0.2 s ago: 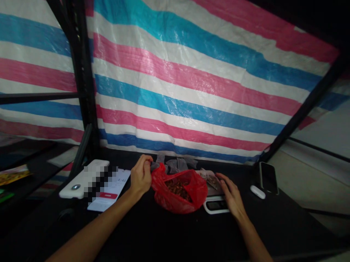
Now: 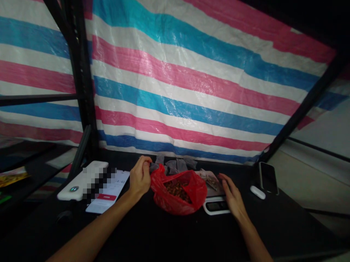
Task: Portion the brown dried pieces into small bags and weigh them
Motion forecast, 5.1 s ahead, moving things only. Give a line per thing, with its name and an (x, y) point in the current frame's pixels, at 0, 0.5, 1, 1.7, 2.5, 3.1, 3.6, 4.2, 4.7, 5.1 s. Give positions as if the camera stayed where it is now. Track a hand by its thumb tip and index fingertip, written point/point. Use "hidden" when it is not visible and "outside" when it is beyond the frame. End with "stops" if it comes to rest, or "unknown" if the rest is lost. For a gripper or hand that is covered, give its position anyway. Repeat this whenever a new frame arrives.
small clear zip bag: (210, 181) (210, 181) (210, 181) (213, 182) (186, 184) (189, 183) (213, 181) (214, 186) stops
left hand: (146, 162)/(152, 164) (146, 162)/(152, 164) (146, 162)/(152, 164) (150, 165)/(154, 167) (163, 178)/(170, 171) (162, 176)/(169, 169) (162, 175)/(169, 169) (162, 174)/(168, 168) stops
right hand: (221, 180)/(217, 174) (230, 196)/(228, 186) (229, 196)/(225, 187) (222, 185)/(221, 177) (185, 187)/(177, 173) (185, 187)/(179, 175) (210, 180)/(208, 169) (254, 194)/(244, 190) (253, 195)/(240, 191) (249, 194)/(238, 190)

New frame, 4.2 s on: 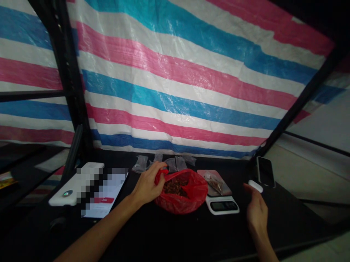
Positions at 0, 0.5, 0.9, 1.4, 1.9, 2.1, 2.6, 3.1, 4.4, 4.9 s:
small clear zip bag: (214, 183) (214, 183) (214, 183) (210, 177) (170, 169) (163, 168) (163, 168) (169, 174) (170, 175) (165, 172)
small clear plastic scoop cup: hidden hidden hidden hidden hidden hidden hidden (179, 169) (179, 169) (177, 179)
left hand: (161, 174)/(168, 167) (161, 173)/(167, 167) (161, 172)/(167, 167) (168, 182)/(170, 170) (172, 175)/(174, 166) (163, 172)/(167, 161) (167, 170)/(167, 165) (171, 178)/(173, 170) (173, 179)/(171, 175) (170, 170)/(170, 165)
right hand: (254, 190)/(244, 185) (253, 191)/(240, 186) (249, 189)/(238, 186) (209, 169)/(208, 167) (176, 173)/(176, 169) (178, 185)/(170, 183) (179, 181)/(173, 174) (177, 174)/(167, 166) (179, 173)/(174, 163) (168, 184)/(169, 169)

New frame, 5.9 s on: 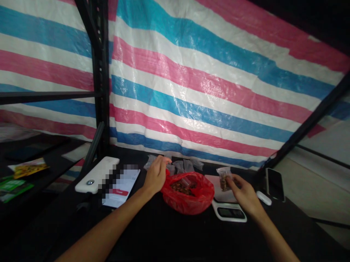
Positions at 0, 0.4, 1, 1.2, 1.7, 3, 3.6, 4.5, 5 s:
small clear zip bag: (224, 178) (221, 187) (221, 187) (221, 187) (221, 187) (172, 168) (173, 168) (174, 172) (147, 146)
left hand: (165, 158)/(171, 163) (165, 160)/(172, 165) (169, 162)/(173, 168) (168, 162)/(172, 168) (168, 162)/(172, 168) (172, 161)/(174, 164) (171, 162)/(174, 165) (174, 166)/(177, 168) (175, 170)/(180, 172)
right hand: (226, 176)/(223, 179) (247, 182)/(242, 176) (261, 192)/(254, 187) (261, 191)/(253, 187) (257, 191)/(249, 187) (180, 162)/(179, 163) (181, 162)/(179, 162) (179, 165)/(178, 167) (154, 141)/(153, 140)

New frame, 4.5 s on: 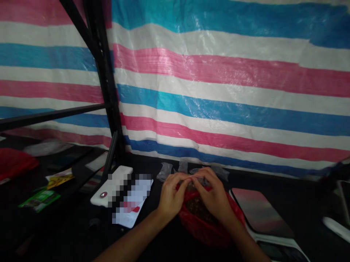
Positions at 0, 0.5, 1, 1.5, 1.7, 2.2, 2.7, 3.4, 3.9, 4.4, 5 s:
red plastic bag of brown dried pieces: (206, 218) (206, 218) (206, 218) (206, 218) (206, 218) (208, 216) (213, 211) (215, 222) stops
small clear zip bag: (190, 183) (158, 153) (151, 165) stops
small clear zip bag: (165, 172) (165, 172) (160, 173) (189, 182) (186, 180) (189, 184) (201, 215) (202, 217) (192, 186) (194, 191) (194, 190)
small clear plastic scoop cup: hidden hidden hidden hidden hidden hidden (210, 199) (207, 190) (206, 182) (202, 189) (201, 188)
left hand: (188, 178)/(192, 179) (190, 182)/(197, 184) (188, 190)/(198, 186) (197, 193)/(194, 169) (190, 183)/(188, 168) (195, 185)/(190, 170) (199, 228)/(217, 220) (208, 222)/(209, 211) (201, 194)/(193, 175) (203, 199)/(196, 183) (203, 199)/(195, 185)
right hand: (194, 178)/(192, 180) (164, 147)/(163, 146) (162, 177)/(160, 172) (192, 179)/(189, 178) (203, 190)/(205, 193) (215, 196)/(205, 190) (223, 198)/(206, 194) (211, 207)/(198, 202) (212, 187)/(203, 176) (200, 193)/(196, 185) (196, 199)/(193, 184)

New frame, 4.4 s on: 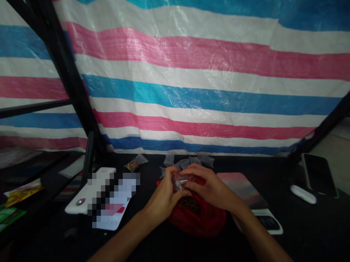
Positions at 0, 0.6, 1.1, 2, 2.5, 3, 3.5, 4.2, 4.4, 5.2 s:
red plastic bag of brown dried pieces: (197, 210) (197, 210) (197, 210) (197, 210) (197, 210) (198, 209) (193, 207) (199, 199) (201, 204) (192, 204)
small clear zip bag: (178, 183) (178, 182) (180, 180) (181, 182) (170, 171) (169, 207) (161, 204) (167, 197) (178, 220) (167, 222)
small clear plastic scoop cup: (187, 179) (185, 179) (185, 175) (189, 175) (189, 184) (190, 180) (197, 184) (206, 185) (212, 192) (195, 203)
left hand: (188, 189)/(180, 174) (188, 188)/(179, 176) (188, 184)/(186, 169) (192, 189)/(192, 171) (177, 169)/(177, 158) (179, 202)/(166, 193) (174, 206)/(158, 184) (171, 195)/(175, 192) (179, 210)/(181, 203) (178, 198)/(175, 198)
right hand: (184, 184)/(179, 176) (180, 189)/(177, 176) (187, 176)/(178, 168) (187, 178)/(183, 173) (191, 177)/(186, 179) (193, 173)/(187, 172) (198, 191)/(194, 188) (219, 188)/(196, 178) (228, 197)/(204, 190) (206, 209)/(194, 204)

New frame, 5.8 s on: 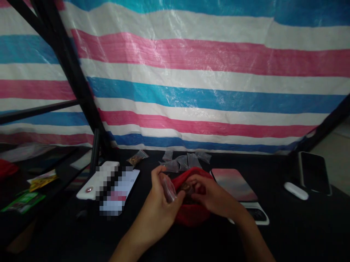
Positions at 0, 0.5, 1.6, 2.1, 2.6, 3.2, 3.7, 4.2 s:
red plastic bag of brown dried pieces: (192, 198) (192, 198) (192, 198) (189, 197) (175, 200) (182, 195) (184, 200) (178, 198)
small clear zip bag: (168, 188) (167, 191) (155, 193) (149, 190) (152, 192) (161, 197) (161, 198) (157, 196)
small clear plastic scoop cup: (188, 189) (177, 185) hidden hidden hidden (194, 191) (198, 193) hidden
left hand: (180, 189)/(166, 172) (174, 185)/(171, 182) (162, 192)/(156, 181) (157, 189)/(151, 181) (159, 193)/(149, 180) (166, 198)/(161, 181) (166, 197)/(164, 182) (166, 188)/(164, 181)
right hand: (192, 197)/(184, 188) (180, 190)/(170, 180) (181, 173)/(172, 172) (168, 174)/(167, 175) (168, 179)/(157, 174) (200, 196)/(189, 189) (205, 196)/(192, 192) (187, 196)/(181, 190)

